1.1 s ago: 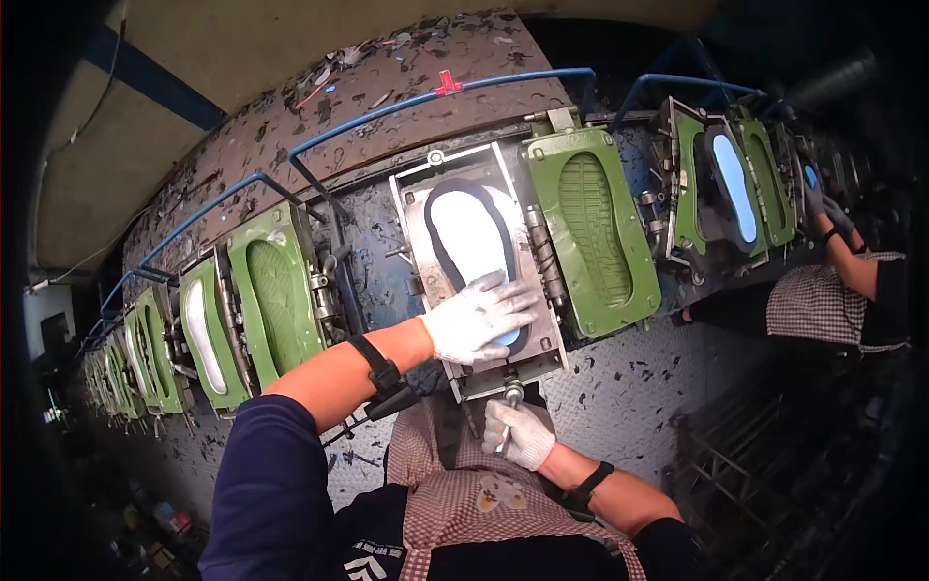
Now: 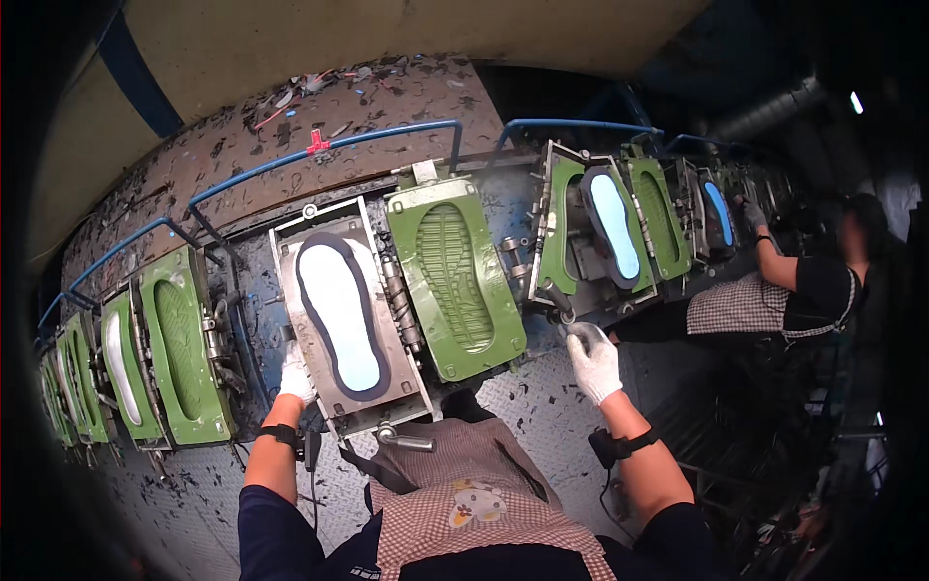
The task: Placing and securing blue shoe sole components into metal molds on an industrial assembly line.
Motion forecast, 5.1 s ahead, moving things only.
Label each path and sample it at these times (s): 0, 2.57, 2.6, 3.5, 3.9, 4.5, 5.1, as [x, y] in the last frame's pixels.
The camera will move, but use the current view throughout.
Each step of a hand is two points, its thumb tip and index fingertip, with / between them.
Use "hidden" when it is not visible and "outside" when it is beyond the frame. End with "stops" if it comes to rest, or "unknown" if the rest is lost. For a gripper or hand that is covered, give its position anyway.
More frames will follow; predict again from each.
hinged green mold frame with lever: [557, 232] [557, 232] [557, 232] [578, 259] [601, 246] stops
blue sole with black rim: [717, 212] [717, 212] [717, 212] [717, 212] [717, 212] [715, 216] [737, 218]
left hand: [308, 354]/[303, 338] [636, 293]/[637, 279] [630, 294]/[635, 274] [506, 228]/[511, 233] [518, 279]/[506, 277] [707, 267]/[703, 249] [717, 264]/[688, 258]
right hand: [567, 337]/[568, 328] [606, 212]/[605, 192] [620, 210]/[615, 195] [645, 321]/[645, 315] [709, 267]/[708, 260] [700, 204]/[696, 200] [730, 189]/[727, 184]

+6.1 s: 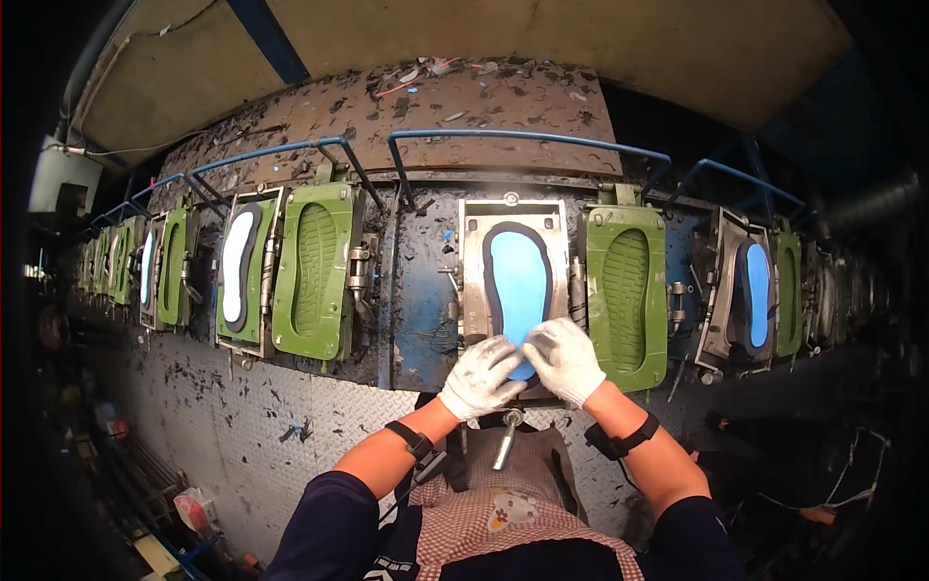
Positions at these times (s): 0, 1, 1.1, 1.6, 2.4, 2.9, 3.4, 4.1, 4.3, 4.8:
hinged steel mold frame with lever: [718, 290] [718, 290] [718, 290] [718, 290] [719, 288] [717, 302] [740, 296] stops
left hand: [517, 380]/[519, 357] [524, 386]/[561, 357] [520, 378]/[555, 349] [422, 326]/[430, 339] [715, 372]/[705, 337] [724, 367]/[693, 348] [733, 358]/[747, 325] [740, 358]/[749, 340] stops
right hand: [524, 341]/[526, 330] [535, 452]/[548, 448] [543, 442]/[549, 439] [567, 427]/[573, 410] [734, 274]/[734, 265] [761, 268]/[757, 260] [748, 340]/[745, 320] [737, 264]/[742, 254] [739, 263]/[741, 254] [745, 264]/[744, 273]

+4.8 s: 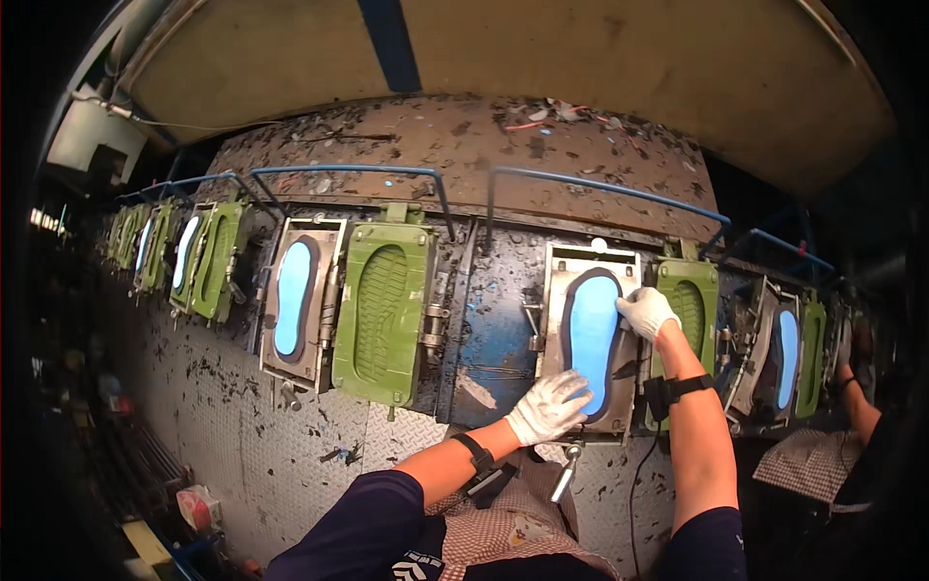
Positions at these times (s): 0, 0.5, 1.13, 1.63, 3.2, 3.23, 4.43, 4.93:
hinged steel mold frame with lever: [555, 337] [555, 337] [555, 337] [545, 339] [590, 352] stops
left hand: [581, 416]/[590, 394] [586, 410]/[594, 386] [598, 420]/[605, 402] [579, 421]/[615, 393] [690, 364]/[691, 330] [707, 392]/[709, 359] [757, 418]/[772, 396] [768, 416]/[773, 401]
right hand: [618, 303]/[625, 315] [635, 291]/[642, 288] [637, 317]/[648, 297] [569, 479]/[571, 478] [771, 379]/[775, 372] [770, 370]/[774, 363] [775, 389]/[774, 372] [781, 401]/[781, 395]

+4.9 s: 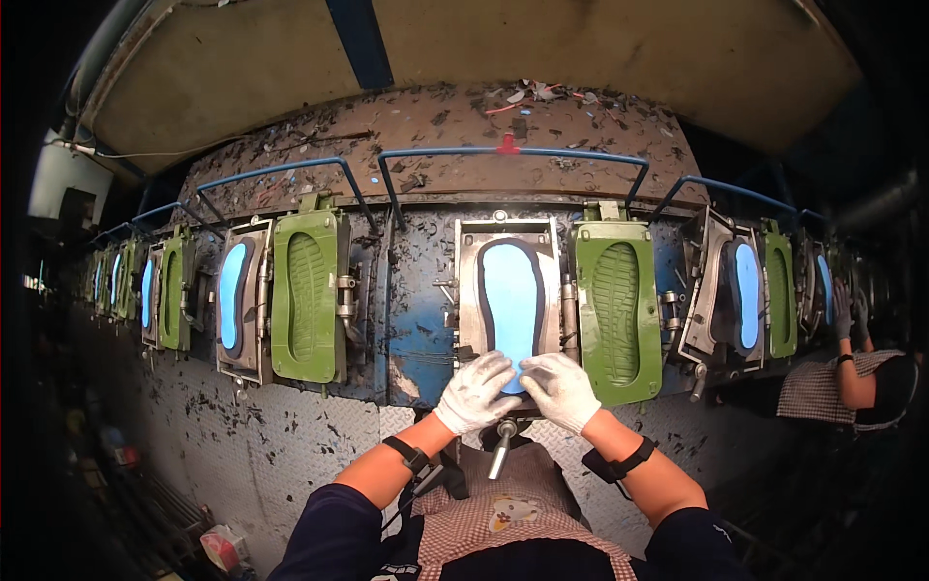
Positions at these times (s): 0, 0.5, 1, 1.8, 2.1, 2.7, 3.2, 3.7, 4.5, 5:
left hand: [511, 393]/[511, 372] [515, 401]/[522, 378] [516, 396]/[532, 375] [551, 325]/[539, 283] [539, 271]/[526, 248] [540, 267]/[521, 238] [412, 300]/[435, 299] [456, 345]/[451, 315] [705, 417]/[717, 394] [684, 343]/[663, 321]
right hand: [523, 373]/[525, 364] [490, 275]/[494, 258] [500, 269]/[508, 253] [528, 443]/[533, 437] [582, 393]/[577, 397] [534, 231]/[528, 230] [497, 255]/[496, 254] [503, 244]/[503, 241] [719, 275]/[717, 263] [720, 279]/[718, 262]

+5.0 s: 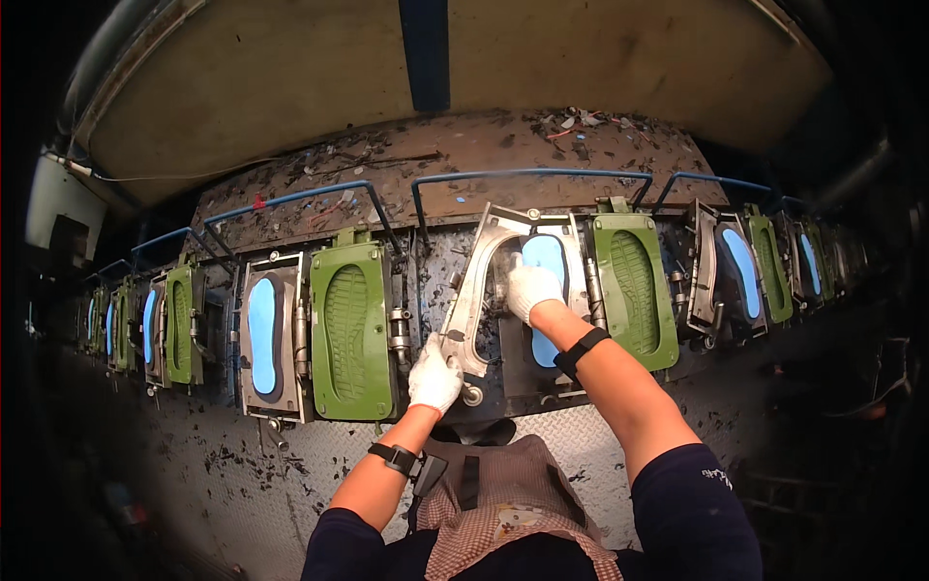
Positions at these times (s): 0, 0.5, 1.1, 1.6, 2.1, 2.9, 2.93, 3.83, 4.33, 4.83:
hinged steel mold frame with lever: [467, 298] [517, 308] [506, 294] [506, 294] [498, 311] [522, 298] stops
left hand: [459, 358]/[435, 335] [543, 389]/[484, 356] [549, 370]/[556, 345] [554, 368]/[562, 344] [553, 387]/[577, 344] [464, 345]/[458, 345] [466, 323]/[461, 320] [546, 249]/[540, 239] [556, 253]/[551, 243] [592, 265]/[585, 239]
right hand: [517, 282]/[520, 261] [541, 283]/[546, 251] [542, 302]/[546, 279] [529, 251]/[539, 244] [541, 427]/[542, 434] [598, 320]/[593, 322] [594, 299]/[588, 300] [548, 242]/[552, 248] [565, 255]/[568, 258] [735, 334]/[736, 327]

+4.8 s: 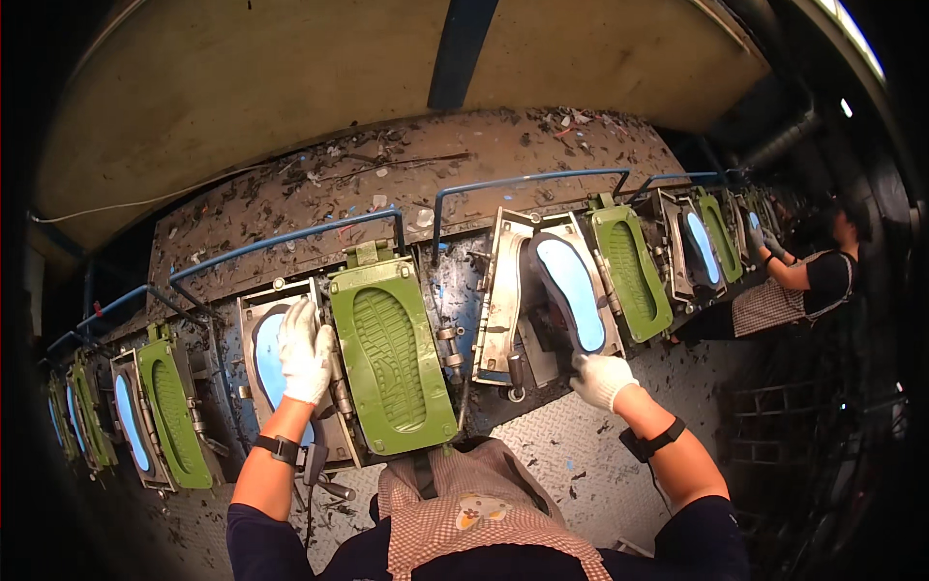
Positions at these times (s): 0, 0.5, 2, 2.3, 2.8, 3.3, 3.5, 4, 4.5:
hinged steel mold frame with lever: [501, 302] [495, 297] [531, 301] [531, 301] [531, 301] [519, 314] [516, 315] [526, 314] [531, 308]
left hand: [335, 335]/[321, 308] [500, 362]/[458, 338] [582, 357]/[581, 334] [587, 353]/[588, 330] [586, 353]/[588, 331] [589, 362]/[600, 327] [585, 357]/[597, 324] [464, 297]/[482, 299] [586, 353]/[585, 337]
right hand: [570, 378]/[575, 365] [538, 271]/[539, 265] [575, 257]/[575, 260] [555, 264]/[554, 244] [537, 265]/[536, 253] [604, 389]/[589, 393] [602, 398]/[601, 399] [607, 391]/[603, 378] [615, 390]/[606, 377]

